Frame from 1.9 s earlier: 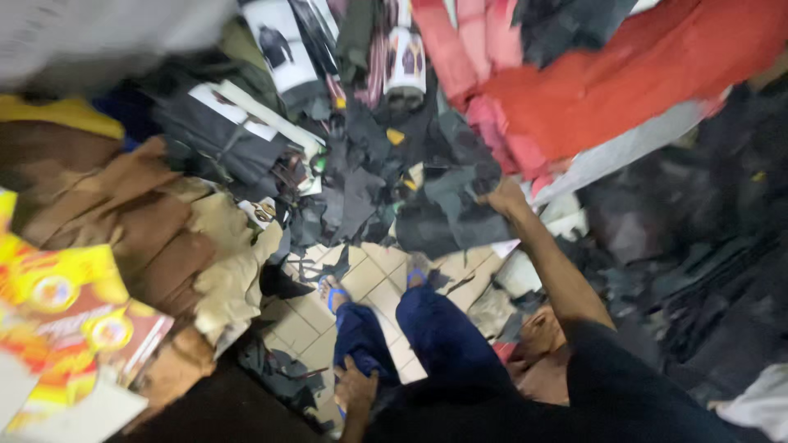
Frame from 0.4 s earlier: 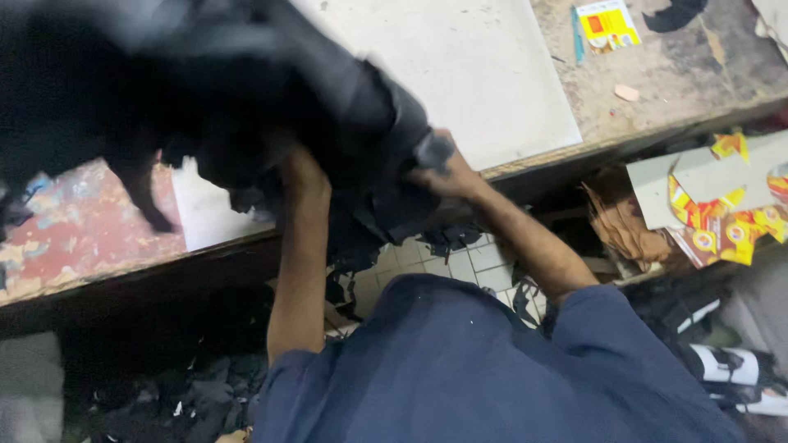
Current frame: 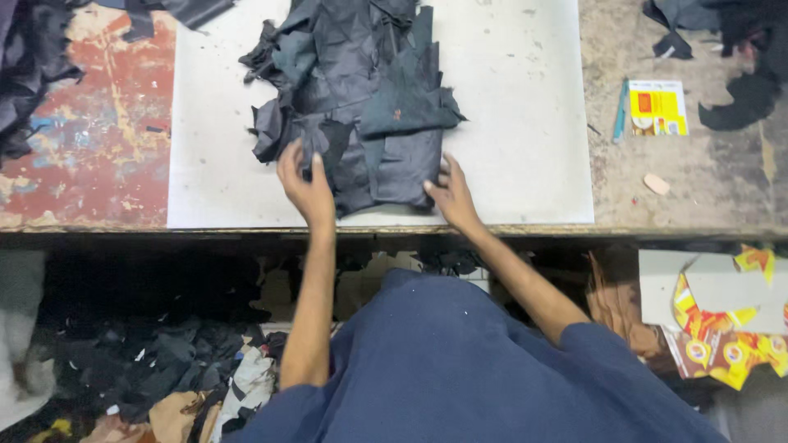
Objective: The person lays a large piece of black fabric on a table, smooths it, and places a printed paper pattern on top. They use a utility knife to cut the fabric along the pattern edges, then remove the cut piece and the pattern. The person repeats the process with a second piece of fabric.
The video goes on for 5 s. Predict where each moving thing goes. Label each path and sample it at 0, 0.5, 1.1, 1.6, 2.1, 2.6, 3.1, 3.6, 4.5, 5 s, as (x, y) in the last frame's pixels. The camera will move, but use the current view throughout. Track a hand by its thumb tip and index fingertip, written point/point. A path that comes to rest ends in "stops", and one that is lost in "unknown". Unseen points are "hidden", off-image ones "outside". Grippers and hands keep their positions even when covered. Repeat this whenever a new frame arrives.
stack of black leather hides: (357, 105) (334, 121) (329, 120) (386, 114) (392, 131) (414, 124) (410, 124) (407, 125) (403, 112) (397, 101)
left hand: (316, 155)/(298, 140) (367, 206)/(332, 224) (339, 178)/(316, 183) (493, 206)/(507, 168) (337, 160)/(310, 168) (469, 174)/(487, 149) (349, 167)/(315, 176) (459, 116)/(452, 80) (288, 149)/(291, 141) (474, 146)/(505, 114)
right hand: (423, 181)/(444, 148) (411, 141)/(396, 105) (425, 70)/(421, 33) (503, 205)/(502, 194) (495, 220)/(498, 199) (491, 218)/(488, 202) (479, 191)/(478, 160) (495, 151)/(505, 124) (451, 190)/(447, 155) (465, 171)/(476, 150)

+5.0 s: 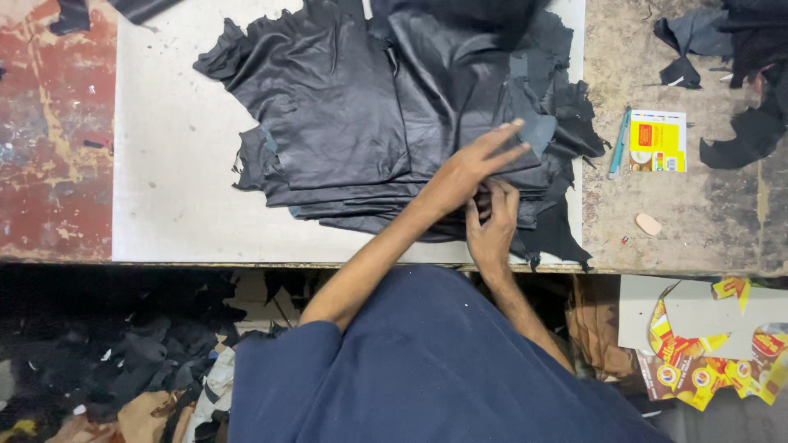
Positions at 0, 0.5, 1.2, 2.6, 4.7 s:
stack of black leather hides: (400, 123) (398, 123) (418, 127) (415, 155) (415, 138)
left hand: (482, 180)/(520, 151) (320, 179)/(327, 162) (500, 160)/(540, 142) (348, 186)/(357, 172) (342, 266)/(339, 259)
right hand: (470, 203)/(484, 181) (419, 191)/(428, 147) (495, 182)/(523, 159) (530, 191)/(522, 176) (352, 1)/outside

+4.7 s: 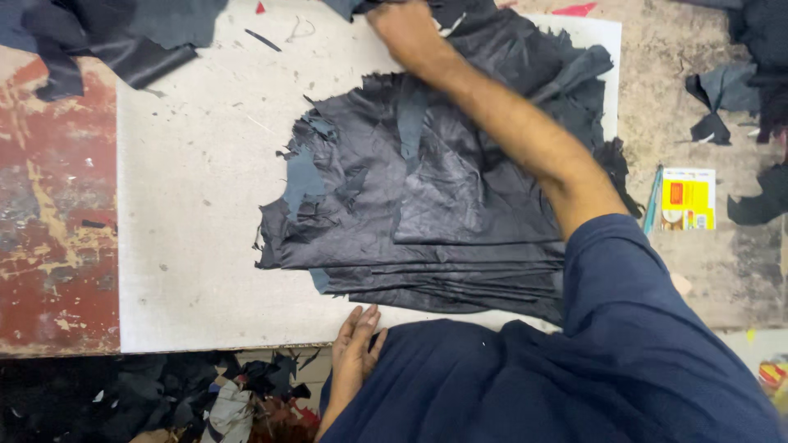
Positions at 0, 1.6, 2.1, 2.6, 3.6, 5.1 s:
stack of black leather hides: (443, 191) (501, 175) hidden hidden (769, 20) hidden
long black leather piece: hidden hidden hidden hidden outside (458, 200)
left hand: (367, 324)/(360, 309) (437, 196)/(433, 190) unknown
right hand: (379, 50)/(356, 32) (520, 264)/(527, 217) unknown

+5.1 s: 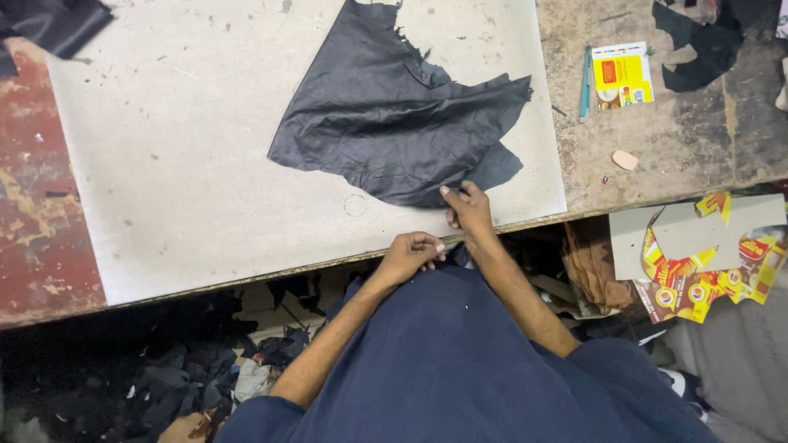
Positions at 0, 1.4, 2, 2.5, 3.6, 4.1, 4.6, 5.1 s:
long black leather piece: (394, 123) (319, 160) (319, 174) (329, 166) stops
left hand: (441, 244)/(444, 242) (168, 215)/(118, 230) (119, 232)/(69, 239) (166, 242)/(111, 233) (470, 224)/(482, 174) (251, 202)/(223, 162) (138, 186)/(96, 165) (124, 186)/(92, 163)
right hand: (444, 188)/(453, 180) (497, 167)/(489, 139) (427, 133)/(461, 98) (200, 235)/(180, 189) (490, 135)/(512, 105) (488, 132)/(512, 97) stops

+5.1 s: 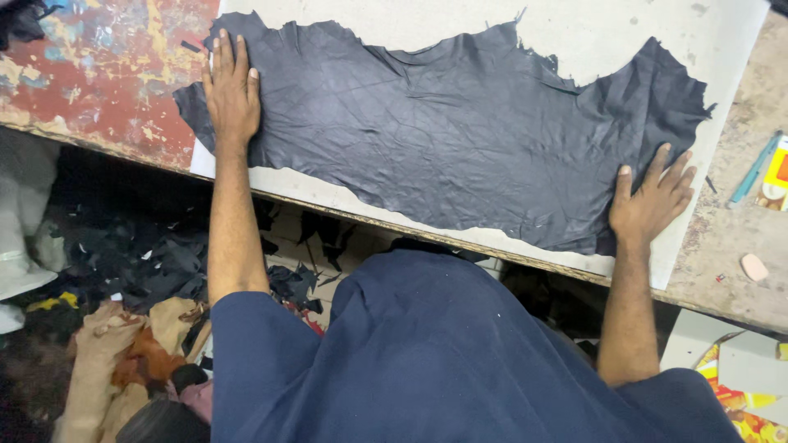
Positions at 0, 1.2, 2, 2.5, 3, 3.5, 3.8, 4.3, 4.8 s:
bunch of cardboard pattern pieces: (733, 375) (733, 375) (733, 375) (741, 388) (743, 382) (766, 419) outside outside outside
large yellow printed pattern: hidden hidden (710, 433) (709, 430) (718, 428) outside outside outside outside
left hand: (254, 68)/(238, 33) (609, 243)/(628, 194) (640, 286)/(647, 272) (657, 328)/(637, 315) (680, 351)/(663, 334) (687, 381)/(690, 370) outside outside outside/(781, 155)
right hand: (622, 170)/(666, 147) (616, 318)/(649, 311) outside outside (762, 426)/outside outside outside outside outside

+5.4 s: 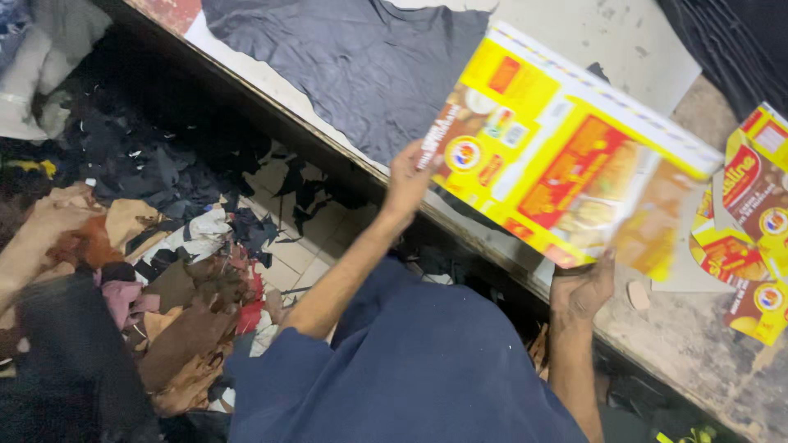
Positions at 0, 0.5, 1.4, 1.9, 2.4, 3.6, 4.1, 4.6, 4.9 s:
large yellow printed pattern: (566, 154) (368, 59) (375, 86) (374, 89) (376, 84) (510, 120) (518, 124) (513, 117) (518, 105)
left hand: (444, 161)/(443, 145) (278, 53)/(270, 36) (281, 79)/(273, 54) (284, 77)/(275, 55) (285, 74)/(275, 51) (398, 160)/(419, 107) (290, 18)/outside (266, 4)/outside outside
right hand: (598, 247)/(602, 225) (440, 116)/(455, 96) (446, 160)/(466, 144) (449, 161)/(468, 146) (452, 161)/(470, 146) (558, 193)/(569, 188) (559, 204)/(569, 203) (563, 197)/(566, 197) (567, 191)/(569, 190)

